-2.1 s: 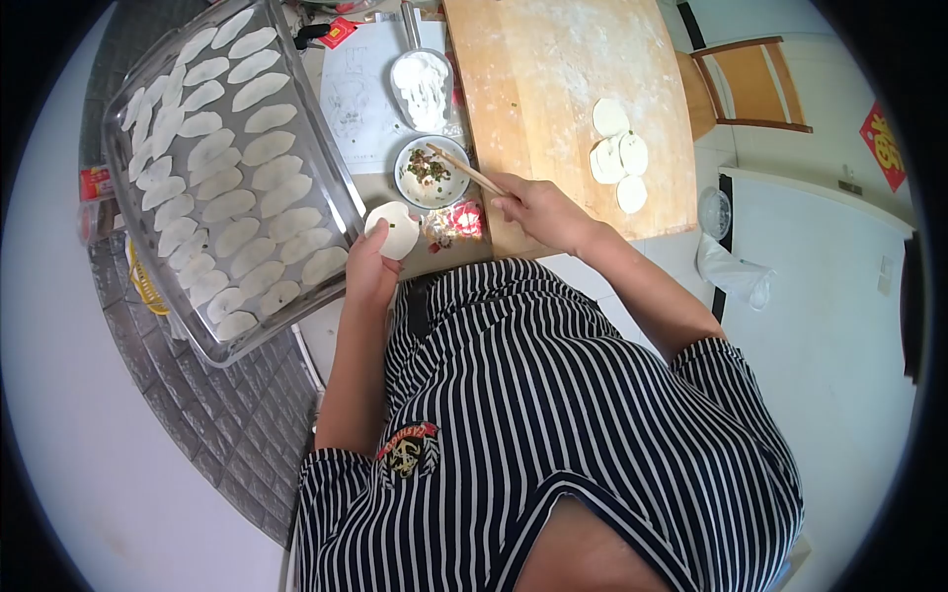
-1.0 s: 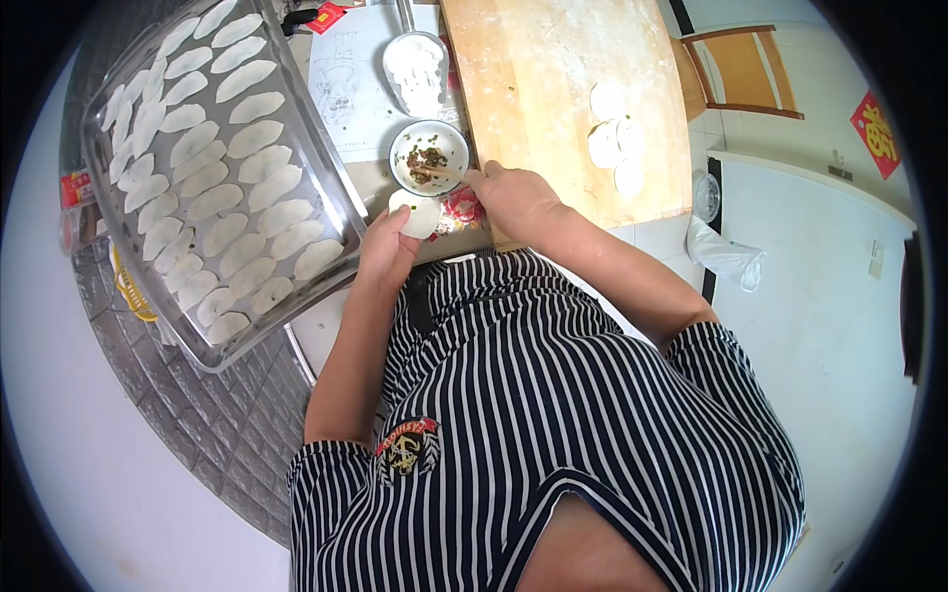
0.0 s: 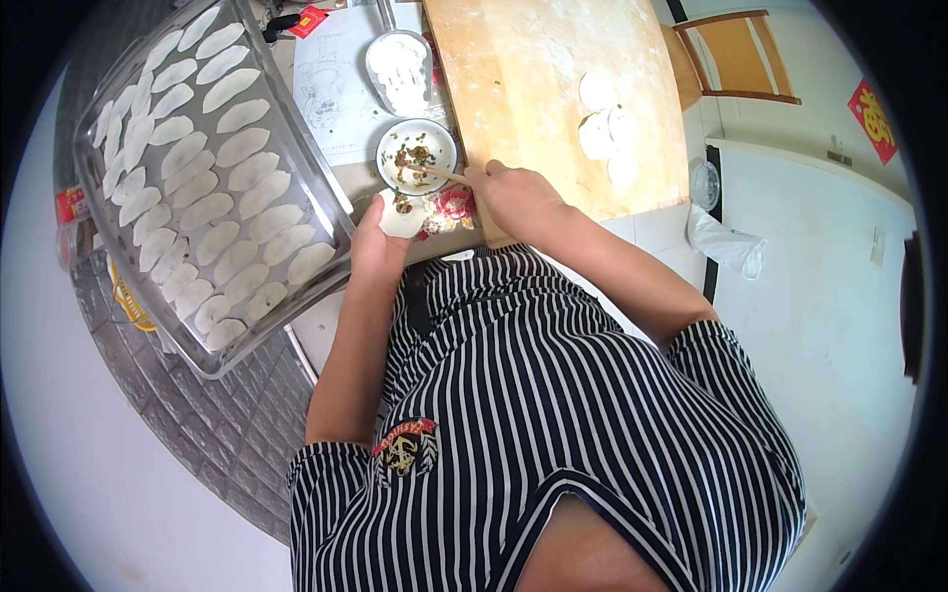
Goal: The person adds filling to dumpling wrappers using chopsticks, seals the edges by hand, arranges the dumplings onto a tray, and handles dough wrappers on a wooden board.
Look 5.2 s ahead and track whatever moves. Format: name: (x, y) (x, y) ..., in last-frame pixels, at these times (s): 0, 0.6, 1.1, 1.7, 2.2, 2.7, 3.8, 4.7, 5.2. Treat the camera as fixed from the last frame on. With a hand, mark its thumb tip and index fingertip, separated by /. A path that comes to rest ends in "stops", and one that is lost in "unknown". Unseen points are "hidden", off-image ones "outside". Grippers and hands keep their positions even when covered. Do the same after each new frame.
pair of wooden chopsticks: (447, 175) (434, 214) (440, 197) (451, 165) (430, 152) (446, 158) hidden hidden hidden
round dumpling wrapper: (401, 213) (397, 212) (399, 213) (384, 212) (388, 192) (396, 188) (472, 193) (502, 125) (488, 171)
left hand: (375, 195)/(397, 186) (371, 194)/(391, 186) (370, 199)/(390, 187) (355, 204)/(375, 187) (345, 186)/(375, 162) (352, 185)/(382, 156) (450, 130)/(491, 148) (425, 103)/(488, 88) (442, 125)/(487, 129)
right hand: (494, 195)/(475, 175) (490, 234)/(471, 214) (495, 222)/(466, 194) (519, 194)/(483, 164) (497, 168)/(465, 144) (505, 174)/(488, 149) (479, 187)/(468, 165) (517, 161)/(491, 54) (491, 134)/(431, 119)

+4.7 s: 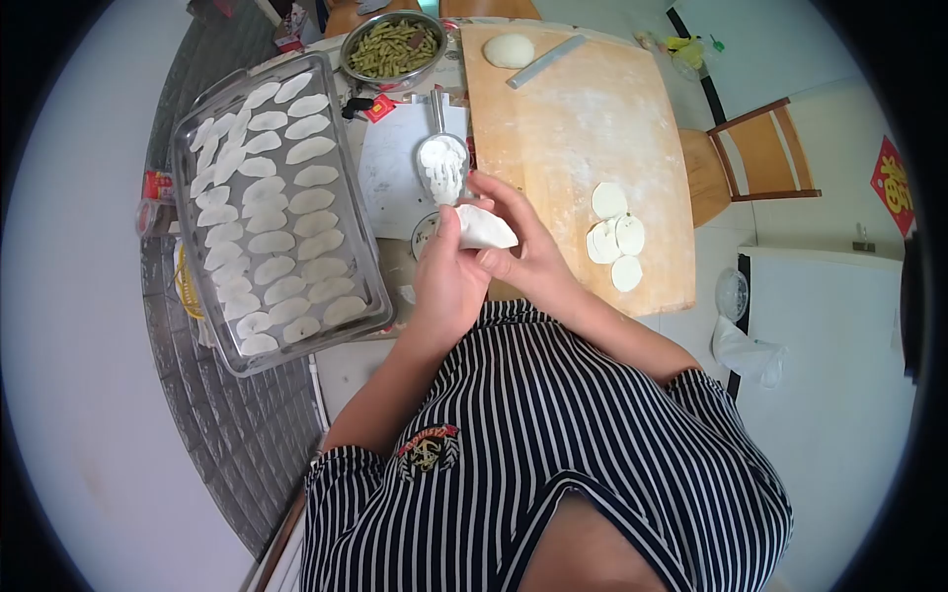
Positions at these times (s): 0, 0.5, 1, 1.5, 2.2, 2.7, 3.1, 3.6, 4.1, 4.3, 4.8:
pair of wooden chopsticks: hidden hidden hidden (498, 250) (498, 250) (498, 250) (498, 250) (482, 246) (487, 256) (489, 296) (491, 314)
round dumpling wrapper: (483, 228) (473, 257) (470, 254) (374, 206) hidden hidden hidden hidden hidden hidden hidden
round dumpling wrapper: (630, 234) (630, 234) (630, 234) (630, 234) (630, 234) (638, 233) (635, 224) (446, 211) (369, 290) (399, 313) (423, 320)
left hand: (439, 208)/(483, 201) (447, 224)/(481, 230) (441, 224)/(489, 231) (375, 199)/(388, 192) (380, 209)/(380, 196) (429, 234)/(432, 224) (469, 238)/(466, 221) (439, 194)/(458, 185) (363, 278)/(376, 270) (402, 306)/(414, 305) (424, 309)/(440, 309)
right hand: (480, 251)/(480, 181) (472, 233)/(442, 219) (471, 217)/(444, 221) (528, 197)/(491, 207) (648, 238)/(654, 243) (649, 237)/(653, 239) (643, 224)/(643, 227) (509, 226)/(507, 232) (503, 258)/(500, 244) (503, 297)/(506, 298) (508, 319)/(518, 317)

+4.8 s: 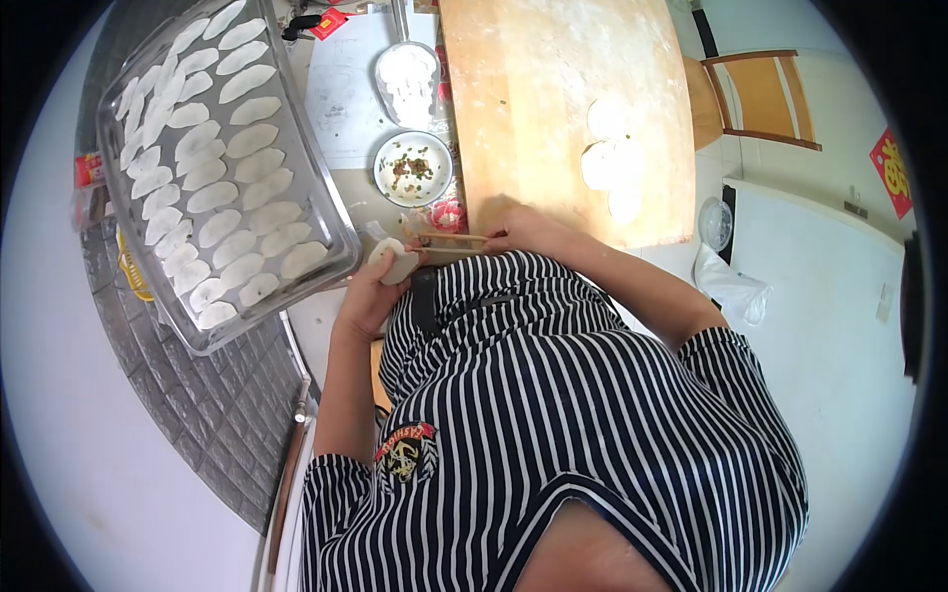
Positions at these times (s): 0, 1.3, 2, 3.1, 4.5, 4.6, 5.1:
pair of wooden chopsticks: (468, 240) (479, 203) (473, 161) (472, 200) (495, 243) (486, 224) (479, 216)
round dumpling wrapper: (393, 260) (396, 209) (394, 241) (412, 221) (397, 224) stops
left hand: (392, 249)/(411, 246) (374, 193)/(401, 173) (389, 232)/(394, 224) (421, 223)/(408, 197) (402, 239)/(390, 211) stops
right hand: (492, 252)/(503, 249) (460, 216)/(430, 186) (444, 171)/(445, 170) (464, 210)/(453, 198) (462, 253)/(448, 243) (456, 233)/(445, 222) (455, 219)/(446, 207)

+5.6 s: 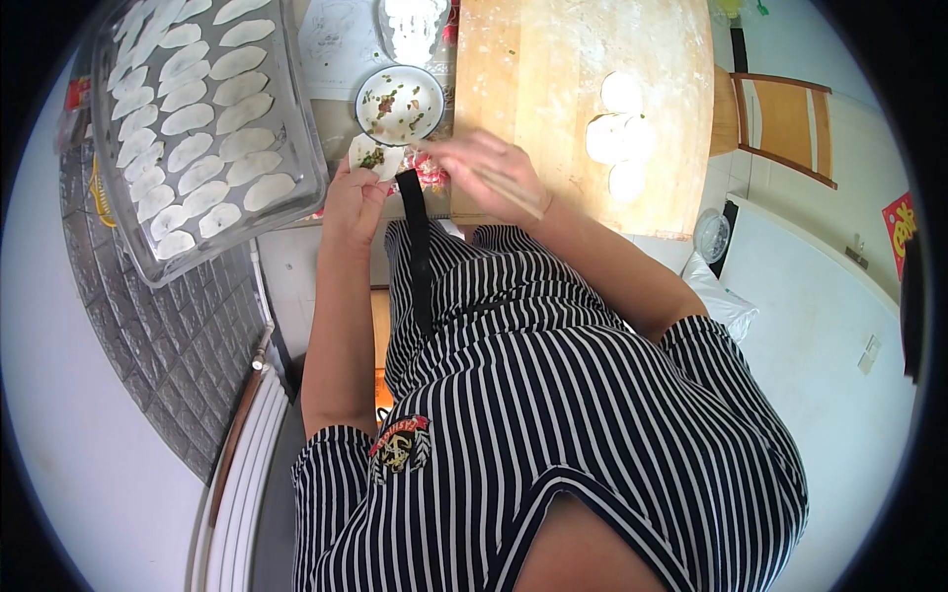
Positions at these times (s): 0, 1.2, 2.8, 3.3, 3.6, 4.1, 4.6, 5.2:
pair of wooden chopsticks: (480, 173) (439, 196) (508, 115) stops
round dumpling wrapper: (376, 157) (364, 162) (453, 143) (406, 173) (387, 147) (422, 117) (387, 74) (341, 71)
left hand: (377, 174)/(374, 138) (359, 168)/(362, 139) (446, 142)/(469, 119) (453, 215)/(463, 115) (403, 209)/(454, 104) (360, 54)/(470, 71) (318, 26)/(393, 49) (327, 55)/(363, 29)
right hand: (444, 166)/(433, 155) (439, 210)/(425, 194) (474, 190)/(468, 163) (449, 188)/(476, 158) (415, 273)/(425, 78) (414, 62)/(342, 23) (355, 57)/(345, 35) (348, 66)/(328, 74)

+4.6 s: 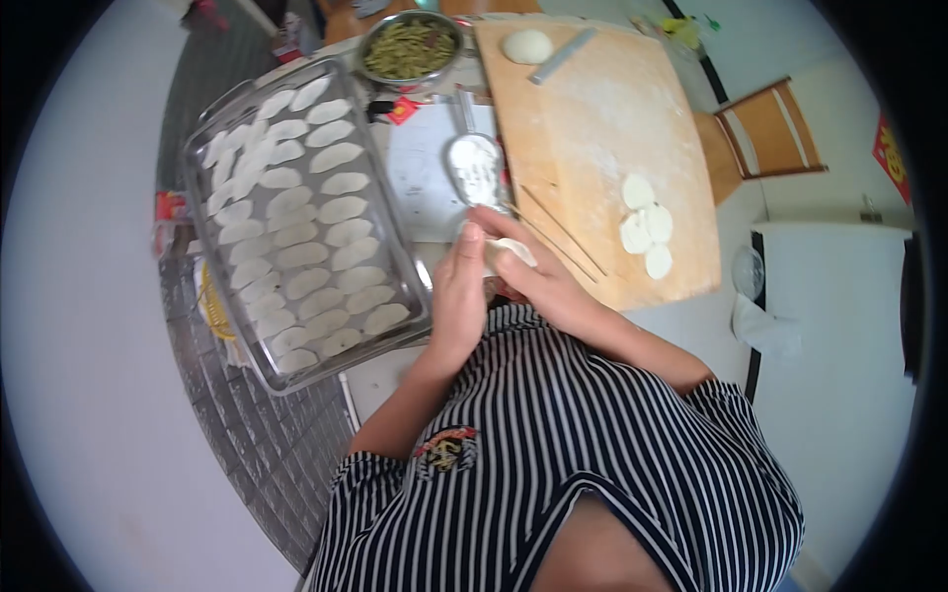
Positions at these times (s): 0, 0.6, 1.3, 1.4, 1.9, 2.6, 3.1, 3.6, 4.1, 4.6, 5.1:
round dumpling wrapper: (508, 253) (474, 247) hidden hidden hidden hidden hidden hidden hidden hidden hidden
left hand: (470, 229)/(502, 232) (468, 240)/(478, 216) (312, 169)/(311, 164) (357, 205)/(355, 195) (424, 268)/(420, 254) (487, 270)/(483, 256) (522, 273)/(518, 259) (546, 274)/(544, 261) (557, 279)/(556, 267) (567, 277)/(565, 267) (583, 269)/(580, 258)
right hand: (495, 248)/(471, 223) (481, 246)/(462, 246) (630, 218)/(626, 220) (657, 213)/(655, 216) (656, 202)/(659, 203) (664, 235)/(662, 227) (663, 224)/(664, 223) (671, 222)/(671, 225) (671, 222)/(673, 225) (672, 217)/(666, 210) (668, 218)/(665, 217)

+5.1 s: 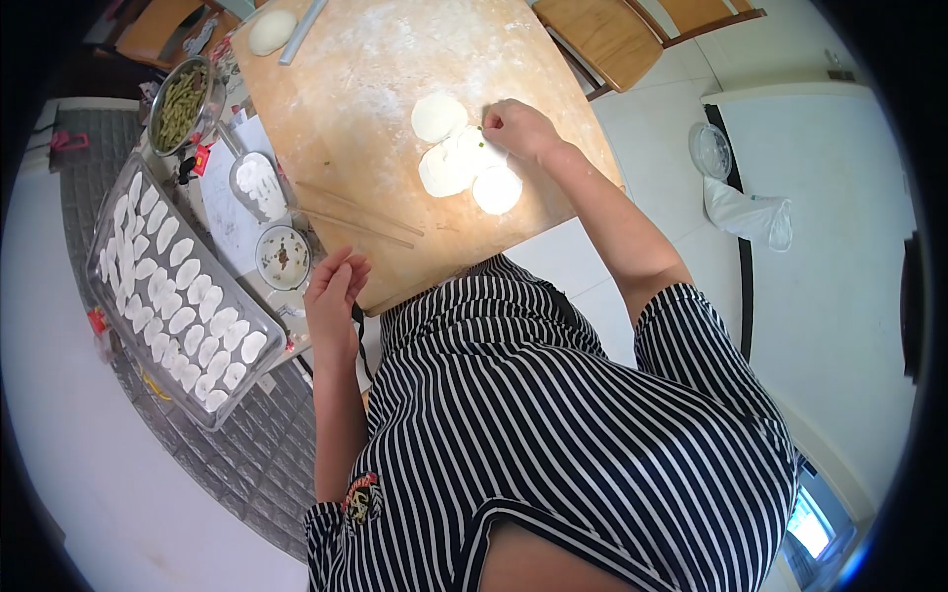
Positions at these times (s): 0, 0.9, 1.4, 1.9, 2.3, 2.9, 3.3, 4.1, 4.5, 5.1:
round dumpling wrapper: (477, 147) (492, 142) (477, 140) (386, 221) (324, 275) (294, 245) (252, 237) (248, 279) (256, 284) (251, 287)
left hand: (343, 264)/(348, 248) (483, 148)/(480, 136) (469, 133)/(473, 126) (384, 218)/(384, 195) (320, 274)/(320, 255) (258, 291)/(262, 272) (257, 282)/(266, 258) stops
right hand: (493, 132)/(493, 131) (503, 150)/(500, 144) (499, 147)/(488, 139) (377, 204)/(376, 204) (329, 255)/(331, 258) (309, 229)/(308, 228) (269, 236)/(272, 233) (262, 288)/(270, 276) (273, 290)/(271, 278) (270, 295)/(269, 273)

